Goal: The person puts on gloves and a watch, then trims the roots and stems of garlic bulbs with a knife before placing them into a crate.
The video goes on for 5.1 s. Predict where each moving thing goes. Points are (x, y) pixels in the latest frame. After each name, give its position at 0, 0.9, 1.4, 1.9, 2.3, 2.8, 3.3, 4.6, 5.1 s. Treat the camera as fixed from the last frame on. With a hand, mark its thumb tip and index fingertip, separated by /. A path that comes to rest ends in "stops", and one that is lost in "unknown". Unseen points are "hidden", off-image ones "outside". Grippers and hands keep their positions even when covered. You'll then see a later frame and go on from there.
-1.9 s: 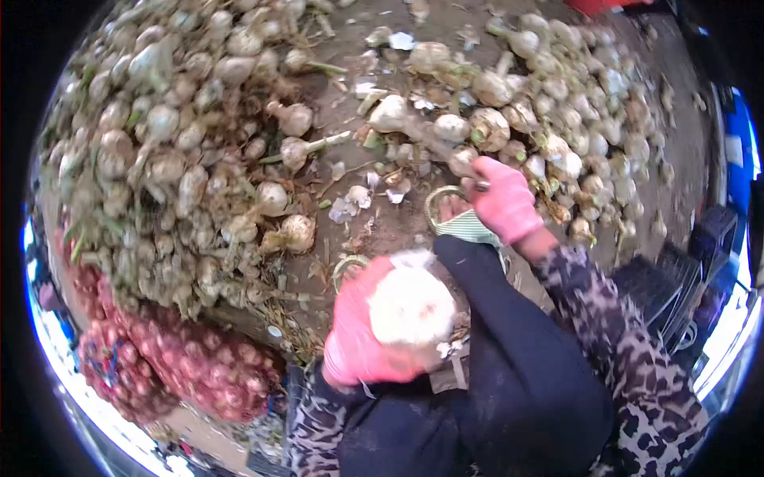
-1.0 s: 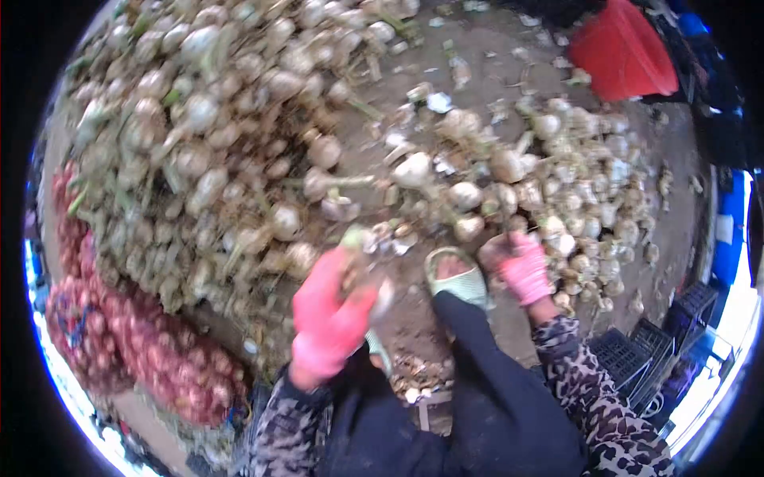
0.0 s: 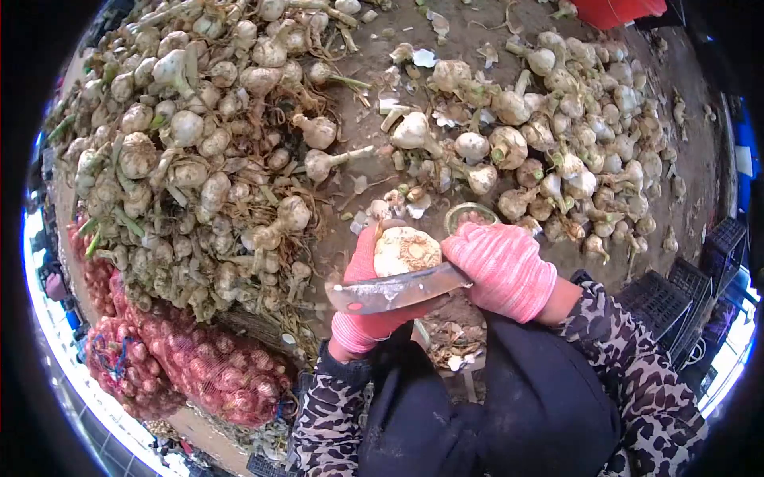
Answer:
knife: (394, 290) (417, 174) (393, 234) (485, 138) (421, 170) (392, 307) (387, 278) (501, 153) (487, 130)
garlic bulb: (407, 254) (407, 251) (381, 277) (649, 160) hidden hidden hidden hidden hidden
garlic bulb: (292, 213) (292, 213) (292, 213) (306, 211) (321, 209) (400, 272) (389, 253) (383, 236) hidden
left hand: (422, 274)/(402, 224) (436, 281)/(370, 210) (392, 291)/(390, 242) (317, 229)/(302, 199) (344, 237)/(311, 188) (436, 300)/(402, 245) (437, 283)/(385, 226) (411, 250)/(392, 194) (337, 153)/(313, 170)
right hand: (467, 275)/(452, 249) (425, 258)/(417, 236) (435, 233)/(424, 207) (470, 194)/(474, 179) (440, 211)/(441, 181) (448, 280)/(429, 250) (454, 264)/(441, 240) (486, 197)/(489, 190) (477, 180)/(482, 170)

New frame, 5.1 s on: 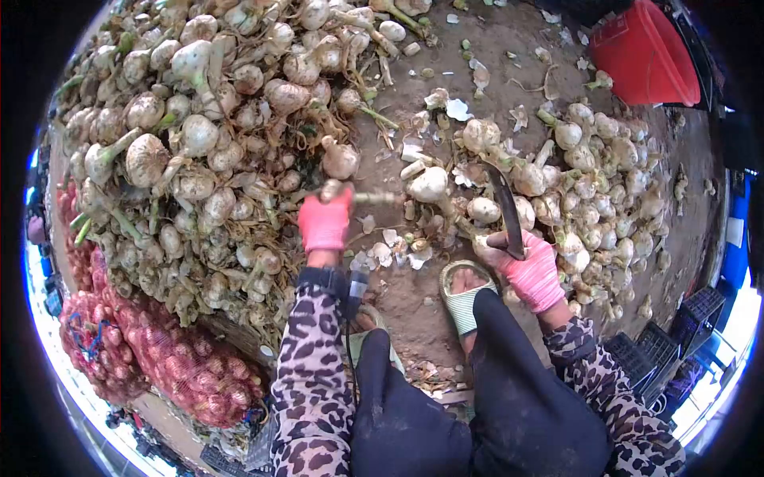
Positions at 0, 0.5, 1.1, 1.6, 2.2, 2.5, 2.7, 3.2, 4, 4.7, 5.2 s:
knife: (506, 209) (390, 336) (394, 355) (380, 350) (424, 277) (388, 317) (488, 229) (458, 230) (389, 357) (394, 300) (470, 239)
garlic bulb: (332, 192) (407, 310) (405, 338) (400, 322) (411, 326) (378, 319) (356, 305) hidden hidden hidden hidden
garlic bulb: (267, 261) (267, 261) (267, 261) (267, 261) (267, 261) (267, 261) (267, 261) (274, 259) (402, 339) (389, 323) (553, 302)
left hand: (353, 193)/(323, 201) (420, 346)/(412, 289) (440, 391)/(427, 342) (437, 350)/(404, 305) (410, 339)/(390, 284) (390, 324)/(391, 309) (398, 332)/(396, 300) (290, 273)/(263, 250) (426, 368)/(411, 327) (393, 318)/(391, 292) (352, 316)/(338, 272)
right hand: (486, 256)/(492, 245) (456, 329)/(441, 306) (449, 311)/(447, 302) (438, 337)/(432, 320) (414, 344)/(408, 313) (438, 306)/(424, 285) (471, 274)/(474, 257) (442, 273)/(447, 254) (442, 327)/(437, 313) (420, 322)/(420, 296) (458, 279)/(463, 267)

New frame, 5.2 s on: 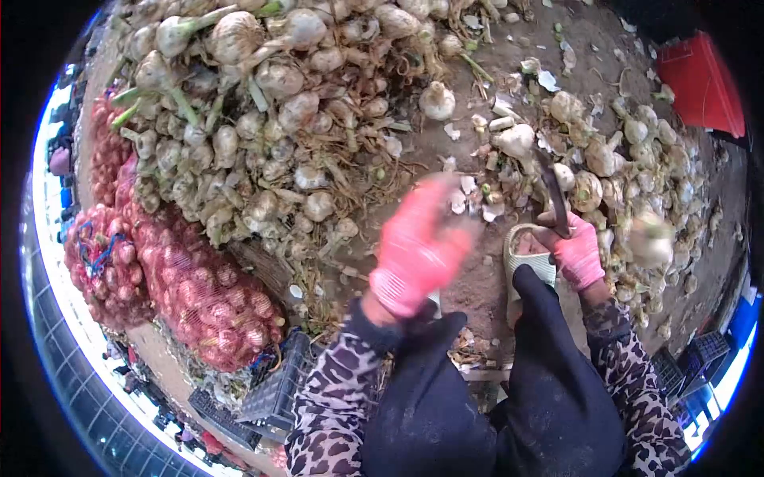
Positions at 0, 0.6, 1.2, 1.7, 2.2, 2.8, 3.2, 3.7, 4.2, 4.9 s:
knife: (554, 194) (491, 228) (467, 304) (554, 183) (469, 252) (553, 190) (561, 195) (558, 192) (450, 293) (576, 177)
garlic bulb: (319, 205) (393, 217) (485, 266) (499, 256) (469, 257) hidden hidden hidden hidden hidden
small garlic bulb: (346, 228) (346, 228) (346, 228) (346, 228) (346, 228) (347, 226) (217, 387) hidden hidden hidden
garlic bulb: hidden hidden hidden hidden hidden (281, 230) (281, 230) (284, 231) (459, 255) (519, 252)
left hand: (448, 236)/(442, 185) (410, 245)/(383, 193) (499, 295)/(483, 246) (519, 296)/(499, 224) (472, 268)/(478, 242) (361, 239)/(339, 218) (236, 397)/(213, 384) (297, 249)/(265, 223) (472, 283)/(452, 232) (539, 294)/(518, 226)
right hand: (537, 232)/(541, 223) (521, 255)/(523, 222) (520, 283)/(524, 266) (537, 243)/(530, 238) (512, 254)/(515, 223) (536, 235)/(539, 219) (538, 240)/(542, 223) (536, 240)/(540, 220) (507, 285)/(505, 260) (546, 238)/(538, 241)

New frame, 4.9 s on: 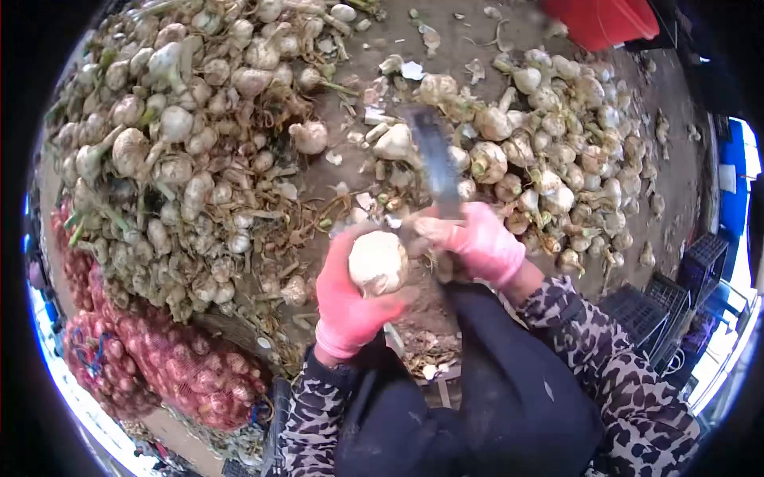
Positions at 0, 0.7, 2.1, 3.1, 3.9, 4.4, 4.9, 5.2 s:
knife: (436, 161) (464, 194) hidden (413, 196) (417, 193) (456, 170) (430, 190) (429, 182)
garlic bulb: (377, 261) (321, 268) hidden hidden hidden hidden hidden hidden
garlic bulb: (295, 290) hidden (418, 357) (464, 216) hidden hidden hidden hidden
small garlic bulb: hidden hidden (271, 288) (271, 288) outside hidden hidden hidden
left hand: (412, 294)/(378, 235) (326, 262)/(313, 235) (395, 309)/(392, 272) (356, 271)/(339, 230) outside/(227, 468) (332, 208)/(305, 174) (279, 327)/(273, 321) (250, 251)/(228, 245)
right hand: (417, 234)/(420, 238) (459, 217)/(460, 207) (446, 221)/(442, 211) (420, 240)/(420, 228) (413, 245)/(415, 229) (443, 224)/(447, 210) (420, 241)/(424, 226) (413, 237)/(417, 223)

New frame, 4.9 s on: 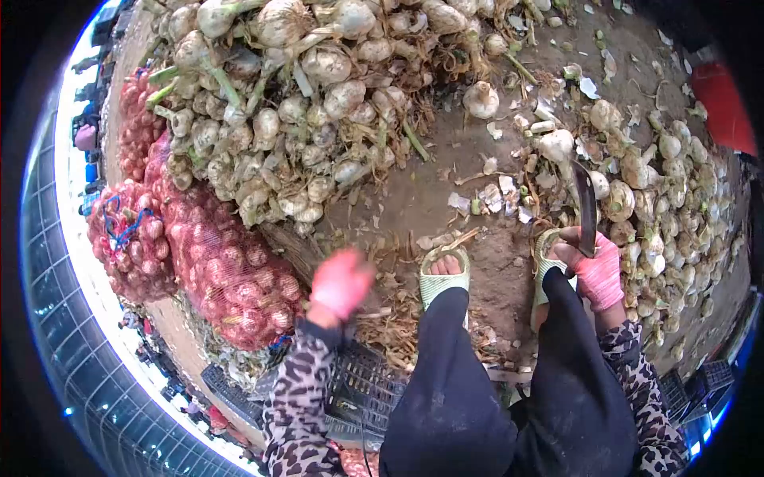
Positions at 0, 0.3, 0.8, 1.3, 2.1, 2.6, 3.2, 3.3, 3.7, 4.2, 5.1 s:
knife: (585, 207) (588, 201) (491, 281) (547, 236) (523, 248) (518, 219) (585, 199) (578, 204) (500, 266) (566, 201) (575, 208)
garlic bulb: hidden (352, 169) (503, 250) (533, 309) (502, 275) (505, 230) hidden hidden hidden hidden hidden
garlic bulb: hidden hidden (422, 184) (422, 184) (422, 184) (422, 184) (411, 178) (409, 178) (538, 240) (555, 305) (492, 236)
left hand: (369, 272)/(360, 262) (365, 183)/(339, 167) (511, 291)/(502, 226) (543, 326)/(541, 264) (503, 273)/(515, 252) (511, 236)/(516, 207) (411, 206)/(414, 168) (402, 200)/(398, 166) (530, 269)/(530, 219) (547, 327)/(550, 268) (505, 242)/(502, 211)
right hand: (559, 248)/(564, 237) (557, 242)/(561, 231) (547, 284)/(547, 261) (567, 260)/(571, 249) (554, 258)/(552, 235) (549, 246)/(550, 227) (568, 240)/(572, 230) (564, 238)/(568, 225) (554, 277)/(554, 248) (581, 241)/(584, 231) (564, 247)/(567, 232)

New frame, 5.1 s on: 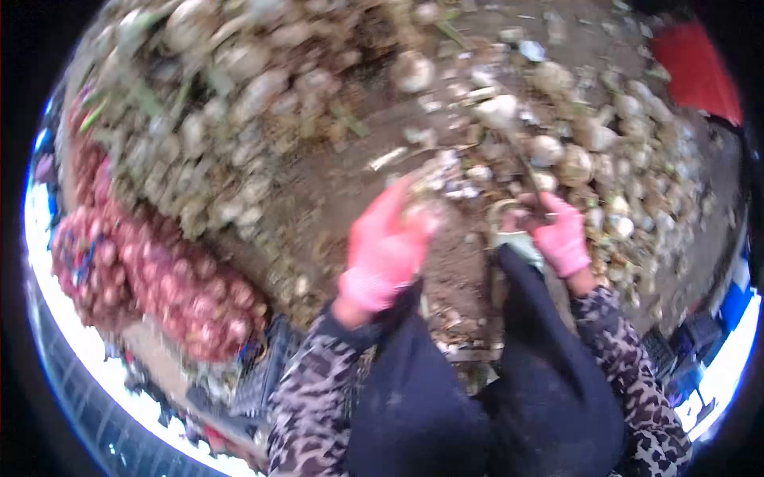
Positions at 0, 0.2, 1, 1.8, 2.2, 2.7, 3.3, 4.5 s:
knife: (525, 176) (535, 173) (529, 174) (505, 162) (442, 272) (536, 155) (452, 236) (519, 154)
garlic bulb: (424, 217) (625, 207) hidden hidden hidden hidden hidden hidden
garlic bulb: (413, 70) (413, 70) (413, 70) (473, 158) (464, 228) (462, 242) (462, 216) (681, 207)
left hand: (442, 222)/(437, 188) (401, 245)/(394, 215) (239, 429)/(220, 413) (483, 183)/(480, 135) (500, 264)/(484, 203) (502, 284)/(488, 222) (501, 266)/(474, 198) (423, 152)/(383, 70)
right hand: (516, 219)/(518, 203) (520, 219)/(522, 203) (512, 221)/(515, 205) (531, 194)/(537, 167) (506, 262)/(507, 229) (526, 204)/(521, 196) (501, 235)/(504, 210) (513, 197)/(517, 183)

